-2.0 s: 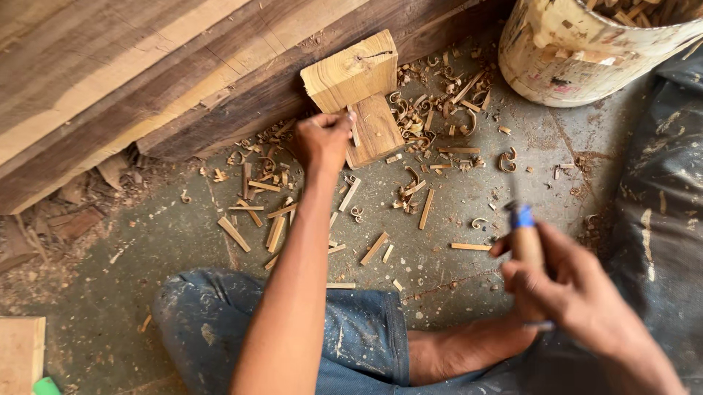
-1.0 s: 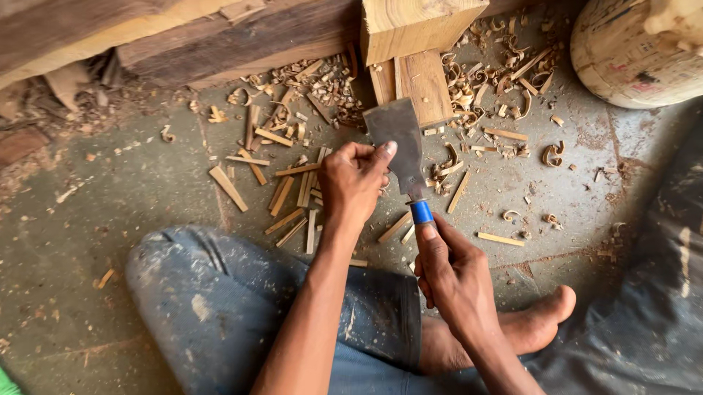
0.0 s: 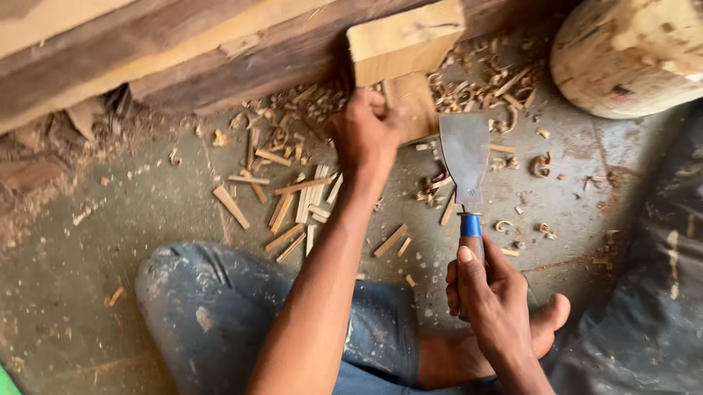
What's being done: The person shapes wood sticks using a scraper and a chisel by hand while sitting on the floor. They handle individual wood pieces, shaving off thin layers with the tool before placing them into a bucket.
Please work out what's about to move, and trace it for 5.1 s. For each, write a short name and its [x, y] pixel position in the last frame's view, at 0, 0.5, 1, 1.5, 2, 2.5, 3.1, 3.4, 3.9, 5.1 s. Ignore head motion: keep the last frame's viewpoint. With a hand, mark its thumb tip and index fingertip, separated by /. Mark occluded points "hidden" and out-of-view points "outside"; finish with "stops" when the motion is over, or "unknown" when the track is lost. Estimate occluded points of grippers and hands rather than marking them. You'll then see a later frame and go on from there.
wide chisel with wooden handle and blue collar: [470, 214] [437, 211] [410, 193] [446, 168] [492, 198] [527, 189] [495, 208] [492, 214] [514, 233] [453, 277]
short thin wood stick: [388, 97] [386, 88] [386, 88] [386, 88] [429, 89] hidden hidden hidden hidden hidden
left hand: [396, 104]/[387, 107] [380, 121]/[372, 139] [378, 149]/[372, 162] [369, 105]/[365, 128] [441, 92]/[432, 85] outside [288, 352]/[290, 363] [282, 376]/[286, 382] [290, 361]/[295, 364] [274, 183]/[258, 182]
right hand: [463, 247]/[459, 231] [446, 241]/[434, 225] [418, 219]/[409, 218] [451, 201]/[437, 214] [487, 230]/[477, 223] [509, 232]/[499, 212] [479, 253]/[475, 232] [479, 257]/[476, 236] [497, 281]/[494, 255] [452, 327]/[446, 296]

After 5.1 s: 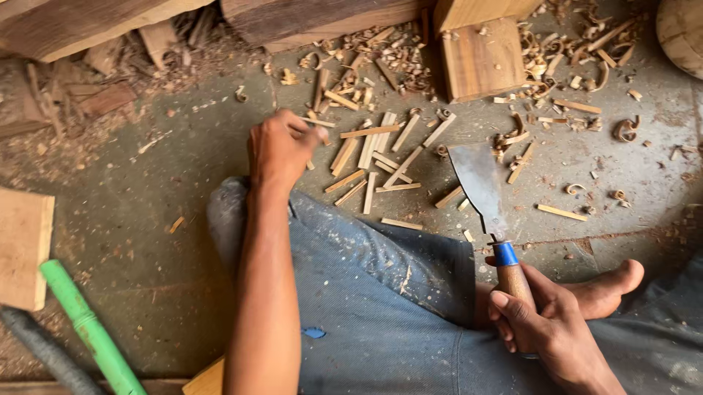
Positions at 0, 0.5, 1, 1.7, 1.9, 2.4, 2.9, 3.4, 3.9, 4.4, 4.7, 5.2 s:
wide chisel with wooden handle and blue collar: [501, 244] [501, 239] [505, 230] [516, 224] [525, 226] [533, 221] [513, 220] [467, 180] [469, 154] [473, 207] [478, 192] [482, 178]
short thin wood stick: hidden [341, 142] [449, 68] [465, 42] [524, 16] [484, 38] [470, 44] stops
left hand: [321, 136]/[305, 133] [339, 153]/[336, 145] [435, 76]/[436, 65] [437, 56]/[437, 54] [488, 33]/[491, 28] [453, 36]/[453, 34] [437, 42]/[431, 49] [447, 126]/[435, 136] [443, 94]/[429, 114] [445, 138]/[432, 163] [451, 128]/[437, 154] [446, 107]/[434, 121]
right hand: [497, 292]/[489, 264] [501, 289]/[487, 261] [500, 280]/[487, 248] [514, 275]/[494, 247] [516, 274]/[499, 246] [523, 273]/[506, 241] [503, 259]/[511, 226] [476, 201]/[462, 191] [478, 174]/[459, 179] [477, 216]/[467, 212] [485, 210]/[465, 222] [486, 185]/[468, 199]

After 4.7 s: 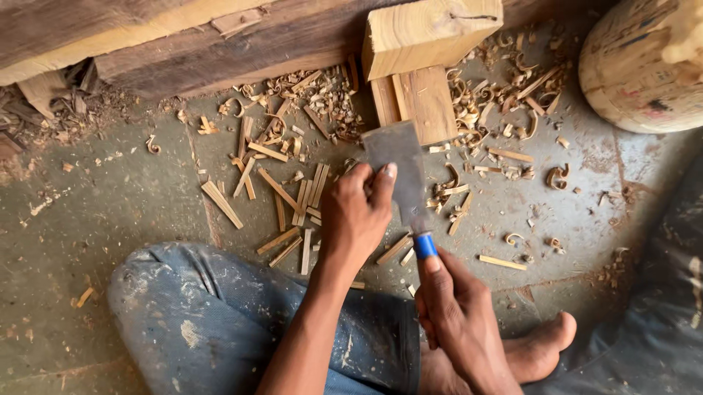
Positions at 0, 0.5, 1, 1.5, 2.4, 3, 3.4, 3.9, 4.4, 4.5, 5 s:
wide chisel with wooden handle and blue collar: [422, 235] [425, 220] [486, 213] [473, 239] [419, 226] [503, 224] [515, 226] [522, 210] [552, 210] [544, 211] [555, 236]
stained white plastic bucket: [646, 64] [646, 64] [646, 64] [646, 64] [646, 64] [646, 64] [646, 64] [646, 64] [651, 50] [688, 57] [644, 121]
short thin wood stick: [400, 98] [400, 98] [400, 98] [400, 98] [400, 98] [400, 98] [423, 104] outside hidden hidden hidden
left hand: [390, 167]/[378, 191] [383, 143]/[374, 154] [397, 105]/[382, 119] [374, 90]/[374, 105] [382, 148]/[368, 168] [390, 107]/[378, 119] [404, 112]/[400, 106] outside [610, 73]/[609, 77] [659, 99]/[701, 73] [294, 218]/[292, 207]
right hand: [429, 259]/[412, 267] [429, 232]/[413, 243] [484, 248]/[465, 253] [480, 281]/[464, 251] [428, 236]/[415, 251] [511, 248]/[479, 250] [527, 255]/[490, 245] [528, 237]/[491, 230] [528, 261]/[507, 237] [522, 263]/[501, 241] [545, 304]/[513, 259]

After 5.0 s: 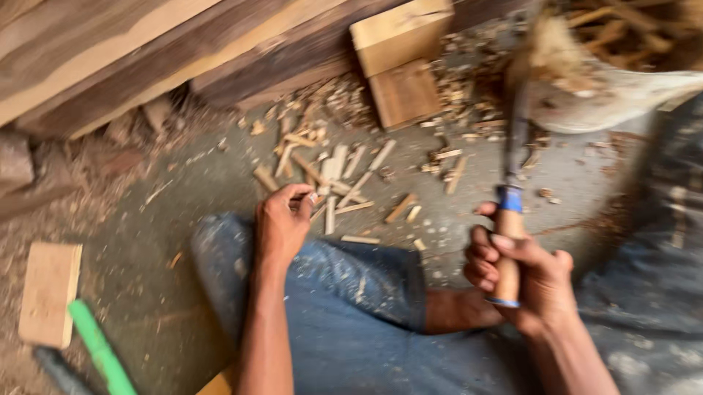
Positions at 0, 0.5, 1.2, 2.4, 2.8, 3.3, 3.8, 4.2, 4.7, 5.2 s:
wide chisel with wooden handle and blue collar: [510, 189] [494, 239] [500, 230] [507, 229] [511, 227] [512, 225] [516, 220] [513, 220] [506, 223] [479, 229]
short thin wood stick: hidden hidden hidden hidden hidden hidden hidden [417, 182] [428, 170] [423, 107]
left hand: [312, 195]/[311, 188] [324, 215]/[319, 209] [333, 181]/[325, 174] [340, 183]/[329, 173] [337, 174]/[335, 172] [364, 181]/[368, 168] [408, 170]/[415, 178] [415, 186]/[420, 176] [419, 175]/[423, 164] [410, 119]/[411, 111]
right hand: [502, 244]/[482, 215] [500, 279]/[475, 263] [490, 269]/[479, 260] [492, 263]/[483, 251] [492, 261]/[484, 251] [493, 258]/[483, 249] [494, 254]/[484, 246] [494, 252]/[485, 246] [480, 261]/[472, 253] [460, 270]/[455, 264]

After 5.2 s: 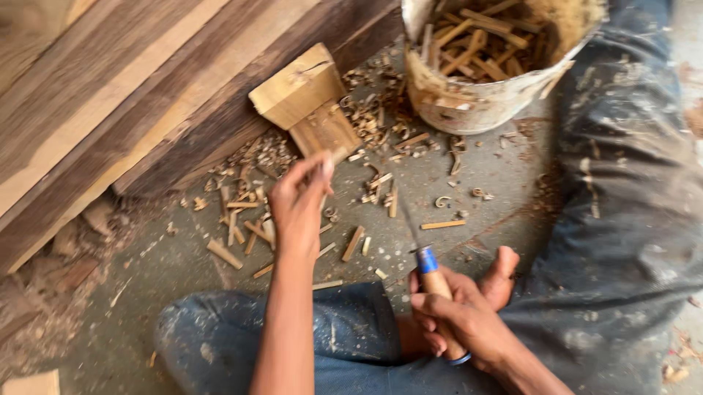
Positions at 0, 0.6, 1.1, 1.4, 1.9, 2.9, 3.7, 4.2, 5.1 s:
wide chisel with wooden handle and blue collar: [423, 250] [432, 244] [397, 253] [362, 246] [366, 238] [363, 214] [409, 240] [380, 265] [361, 238]
short thin wood stick: [334, 157] [307, 146] [308, 149] [308, 149] [308, 149] hidden [312, 146] [290, 155] [290, 155]
left hand: [329, 169]/[329, 161] [307, 142]/[303, 144] [293, 161]/[300, 172] [319, 200]/[326, 208] [334, 192]/[336, 198] [329, 167]/[324, 176] [316, 148]/[316, 149] [317, 193]/[310, 186] [325, 197]/[325, 209]
right hand: [416, 296]/[412, 289] [431, 291]/[419, 268] [402, 288]/[406, 254] [368, 271]/[371, 249] [356, 261]/[364, 255] [358, 221]/[370, 258] [426, 253]/[417, 287] [389, 282]/[398, 309] [360, 251]/[372, 284]

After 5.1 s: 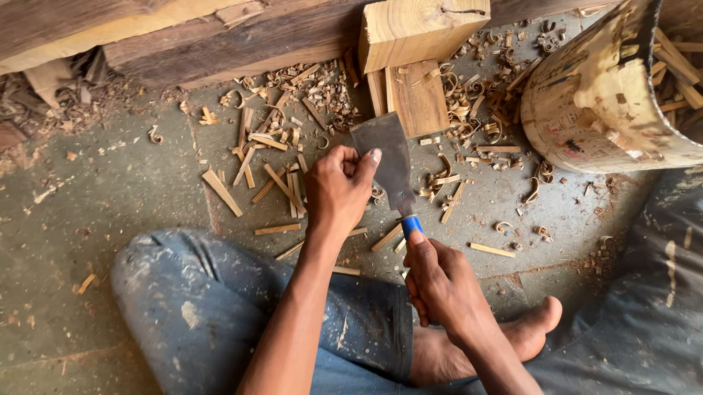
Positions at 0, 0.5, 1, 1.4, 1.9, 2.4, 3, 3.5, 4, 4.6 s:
wide chisel with wooden handle and blue collar: [409, 217] [407, 215] [432, 238] [473, 257] [487, 248] [480, 248] [467, 255] [459, 253] [469, 239] [501, 255]
short thin wood stick: [390, 90] [390, 90] [390, 90] [417, 74] [423, 91] [472, 132] [454, 129] hidden hidden hidden
pale flat wood sliver: hidden hidden [408, 133] [467, 149] [495, 144] [475, 144] hidden hidden hidden hidden
left hand: [377, 154]/[365, 166] [374, 138]/[361, 155] [352, 134]/[347, 165] [403, 103]/[390, 102] [406, 100]/[411, 65] [436, 145]/[448, 113] [428, 134]/[434, 121] outside [401, 104]/[399, 85] [301, 202]/[293, 195]
right hand: [417, 233]/[407, 272] [407, 215]/[404, 257] [440, 258]/[429, 292] [485, 281]/[462, 308] [498, 268]/[469, 301] [489, 271]/[473, 305] [478, 283]/[469, 300] [470, 281]/[463, 300] [468, 276]/[462, 295] [483, 290]/[491, 297]

